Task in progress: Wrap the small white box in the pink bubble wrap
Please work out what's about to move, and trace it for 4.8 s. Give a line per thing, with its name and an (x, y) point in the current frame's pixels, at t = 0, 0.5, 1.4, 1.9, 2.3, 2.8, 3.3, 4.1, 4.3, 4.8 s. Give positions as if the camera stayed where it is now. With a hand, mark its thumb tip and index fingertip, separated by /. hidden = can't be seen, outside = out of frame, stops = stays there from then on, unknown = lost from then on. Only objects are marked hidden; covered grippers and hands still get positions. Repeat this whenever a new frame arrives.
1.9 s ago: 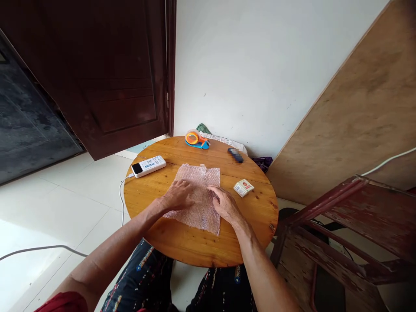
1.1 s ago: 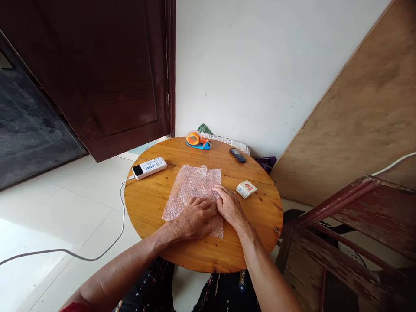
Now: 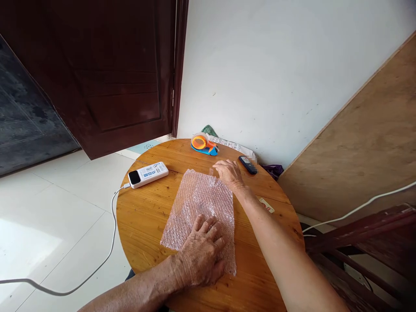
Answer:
pink bubble wrap sheet: (201, 217) (201, 217) (201, 217) (201, 217) (201, 217) (201, 217) (201, 216) (200, 213) (201, 208) (204, 203)
small white box with red logo: (266, 205) (266, 205) (220, 209) (214, 213) (204, 215) (203, 215) (203, 215) (203, 213) (205, 215) (209, 215)
left hand: (226, 266)/(227, 241) (226, 264)/(226, 239) (224, 262)/(224, 239) (195, 245)/(194, 233) (192, 247)/(194, 233) (193, 248)/(194, 234) (185, 257)/(192, 237) (191, 236)/(195, 236) (197, 225)/(197, 226) (203, 214)/(202, 216)
right hand: (218, 168)/(212, 169) (231, 213)/(218, 208) (222, 210)/(219, 201) (210, 220)/(211, 203) (207, 225)/(205, 207) (205, 224)/(204, 206) (205, 224)/(204, 206) (205, 222)/(205, 202) (221, 219)/(212, 204) (216, 219)/(212, 214)

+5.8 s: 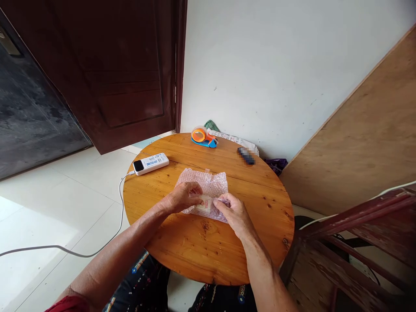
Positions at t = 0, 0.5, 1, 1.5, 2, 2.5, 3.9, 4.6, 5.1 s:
pink bubble wrap sheet: (203, 194) (201, 192) (200, 191) (202, 193) (198, 209) (197, 203) (202, 197) stops
left hand: (201, 201)/(200, 197) (203, 200)/(203, 198) (188, 196)/(192, 185) (194, 211)/(199, 202) (186, 237)/(188, 240) (188, 225)/(191, 226) (195, 205)/(195, 208) (189, 217)/(192, 219) (195, 205)/(195, 207)
right hand: (214, 200)/(218, 205) (216, 200)/(210, 198) (204, 208)/(198, 204) (219, 190)/(209, 190) (205, 210)/(199, 197) (201, 210)/(197, 203) (207, 201)/(212, 208) (201, 214)/(200, 206) (209, 200)/(203, 193)

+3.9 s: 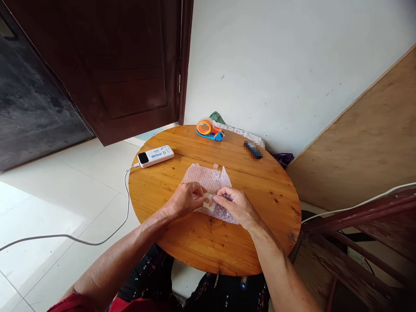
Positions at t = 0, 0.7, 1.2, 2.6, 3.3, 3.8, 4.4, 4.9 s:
pink bubble wrap sheet: (209, 192) (206, 194) (208, 193) (207, 189) (207, 187) (215, 184) (222, 195) (218, 194)
small white box with red logo: (209, 203) (207, 201) (208, 204) hidden hidden hidden (220, 209) (216, 207)
left hand: (201, 199)/(201, 202) (195, 211)/(199, 213) (202, 199)/(201, 201) (185, 193)/(185, 185) (185, 195)/(179, 198) (201, 198)/(202, 198) (209, 204)/(209, 210) (206, 206)/(212, 206)
right hand: (213, 195)/(218, 202) (207, 208)/(206, 200) (217, 194)/(209, 187) (207, 213)/(201, 204) (199, 204)/(201, 204) (202, 202)/(200, 181) (239, 214)/(245, 202) (228, 204)/(238, 191)

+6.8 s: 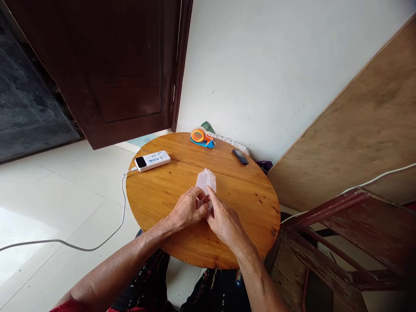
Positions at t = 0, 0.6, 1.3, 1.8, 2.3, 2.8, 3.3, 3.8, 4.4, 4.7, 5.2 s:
pink bubble wrap sheet: (206, 191) (207, 195) (208, 197) (206, 194) (209, 191) (207, 209) (206, 211) (206, 201) (206, 197) stops
small white box with red logo: hidden hidden (206, 207) hidden hidden hidden hidden (205, 206) (206, 201) stops
left hand: (204, 205)/(205, 201) (204, 209)/(208, 195) (206, 211)/(212, 179) (205, 208)/(208, 207) (204, 207)/(209, 201) (197, 207)/(203, 191) (198, 212)/(208, 202) (205, 196)/(199, 199) (207, 202)/(207, 189) (205, 200)/(207, 188) (203, 193)/(203, 181)
right hand: (208, 210)/(205, 185) (220, 194)/(222, 186) (207, 180)/(209, 177) (208, 178)/(212, 179) (214, 182)/(217, 183) (213, 212)/(210, 213) (211, 220)/(210, 215) (207, 193)/(206, 190) (208, 196)/(206, 186) (211, 182)/(210, 189) (211, 189)/(205, 190)

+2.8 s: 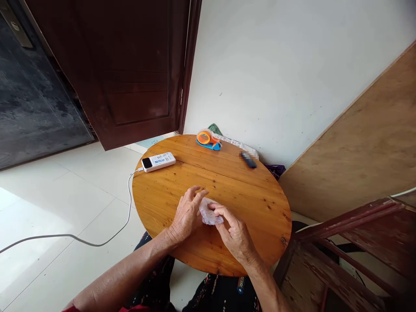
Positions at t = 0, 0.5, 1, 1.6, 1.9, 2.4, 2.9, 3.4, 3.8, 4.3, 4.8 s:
pink bubble wrap sheet: (210, 211) (209, 214) (210, 203) (210, 199) (211, 199) (209, 198) stops
small white box with red logo: hidden hidden (209, 208) (209, 203) (210, 202) (209, 200) hidden hidden hidden (209, 197) (208, 197)
left hand: (200, 210)/(207, 193) (201, 214)/(212, 205) (209, 198)/(203, 201) (211, 204)/(211, 192) (208, 202)/(211, 191) (207, 196)/(207, 184) (205, 193)/(206, 183) (207, 197)/(209, 191) (205, 194)/(206, 196) (206, 197)/(206, 195) (203, 196)/(206, 194)
right hand: (216, 215)/(212, 216) (214, 223)/(212, 218) (211, 195)/(210, 192) (211, 198)/(210, 188) (215, 185)/(214, 191) (214, 191)/(209, 193) (213, 201)/(205, 193) (214, 200)/(208, 193) (213, 201)/(207, 196) (214, 202)/(214, 191) (213, 203)/(218, 188)

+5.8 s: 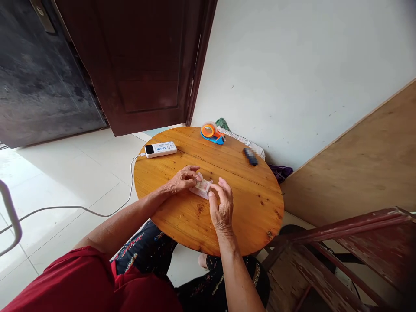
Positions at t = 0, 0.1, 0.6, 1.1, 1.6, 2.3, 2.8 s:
small white box with red logo: (202, 188) (202, 188) (202, 187) (203, 188) (202, 186) (204, 190) (205, 197)
left hand: (196, 183)/(200, 182) (196, 183)/(200, 182) (196, 182)/(200, 180) (194, 181)/(197, 170) (197, 184)/(200, 170) (198, 189)/(204, 169) (205, 186)/(209, 183)
right hand: (213, 192)/(209, 185) (212, 192)/(207, 183) (218, 191)/(215, 189) (213, 193)/(213, 186) (209, 188)/(205, 185) (219, 165)/(216, 168) (225, 161)/(223, 166)

